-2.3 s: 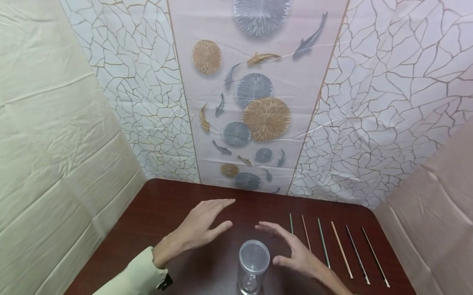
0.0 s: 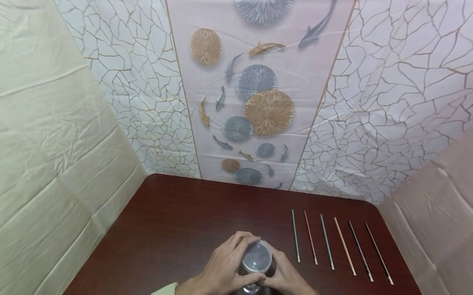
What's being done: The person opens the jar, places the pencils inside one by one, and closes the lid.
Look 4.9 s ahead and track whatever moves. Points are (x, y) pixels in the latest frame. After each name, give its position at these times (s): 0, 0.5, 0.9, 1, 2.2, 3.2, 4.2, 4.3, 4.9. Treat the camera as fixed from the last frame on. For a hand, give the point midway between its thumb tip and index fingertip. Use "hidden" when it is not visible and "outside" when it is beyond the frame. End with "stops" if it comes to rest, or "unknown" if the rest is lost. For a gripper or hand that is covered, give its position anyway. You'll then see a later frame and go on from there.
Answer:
round translucent jar lid: (257, 256) (257, 257) (257, 259) (257, 259) (255, 263) (217, 217) (200, 236) stops
left hand: (268, 255) (263, 254) (264, 255) (264, 255) (264, 260) (227, 216) (210, 232) (210, 231) (239, 231)

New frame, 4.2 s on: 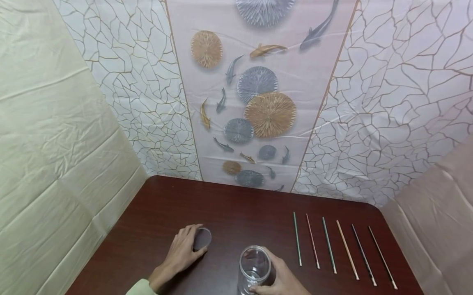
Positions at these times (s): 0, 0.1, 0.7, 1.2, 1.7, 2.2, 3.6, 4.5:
green pencil: (297, 238) (297, 238) (297, 238) (297, 238) (297, 238) (297, 238) (298, 237) (299, 215)
left hand: (210, 235) (211, 234) (240, 235) (254, 259) (256, 262) stops
right hand: (254, 267) (253, 267) (254, 265) (279, 249) (301, 223) (307, 225) (301, 231) (303, 210)

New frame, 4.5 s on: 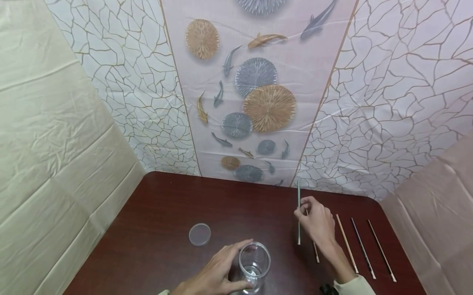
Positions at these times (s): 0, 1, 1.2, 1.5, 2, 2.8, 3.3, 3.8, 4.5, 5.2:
green pencil: (299, 211) (295, 211) (291, 216) (276, 226) (263, 241) (261, 258) (250, 261) stops
right hand: (303, 206) (300, 208) (294, 214) (280, 225) (269, 241) (266, 243) (267, 241) (298, 221) (314, 224) (313, 227)

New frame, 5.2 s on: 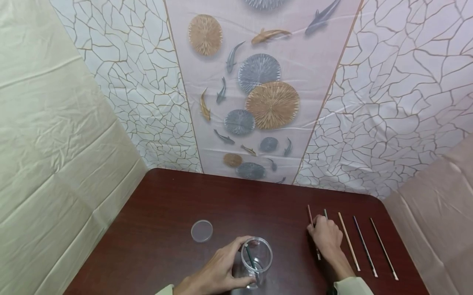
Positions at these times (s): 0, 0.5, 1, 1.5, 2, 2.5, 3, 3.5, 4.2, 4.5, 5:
dark red pencil: (314, 232) (308, 215) (298, 206) (275, 220) (263, 236) (261, 255) stops
green pencil: (326, 214) (326, 214) (326, 214) (326, 214) (326, 214) (326, 214) (326, 214) (326, 214) (324, 232) stops
right hand: (315, 225) (311, 207) (305, 202) (279, 218) (267, 233) (268, 232) (295, 214) (329, 217) (333, 223) stops

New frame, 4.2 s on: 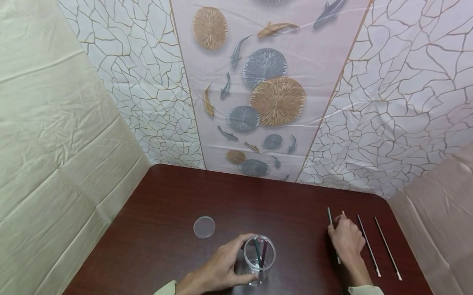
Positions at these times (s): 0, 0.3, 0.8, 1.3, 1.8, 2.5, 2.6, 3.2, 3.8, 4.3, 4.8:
green pencil: (334, 235) (334, 235) (334, 235) (333, 235) (333, 235) (333, 234) (333, 233) (330, 226) (323, 219) (317, 215) (313, 217)
right hand: (337, 222) (336, 224) (336, 225) (335, 225) (334, 225) (334, 224) (334, 223) (330, 216) (323, 207) (319, 205) (317, 208)

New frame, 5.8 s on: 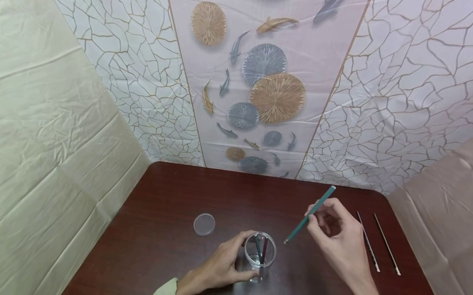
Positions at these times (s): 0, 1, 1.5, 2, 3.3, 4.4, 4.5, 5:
green pencil: (310, 215) (285, 224) (280, 227) (277, 230) (257, 251) stops
right hand: (312, 212) (289, 221) (285, 226) (282, 227) (281, 224) (293, 218) (296, 217) (316, 218)

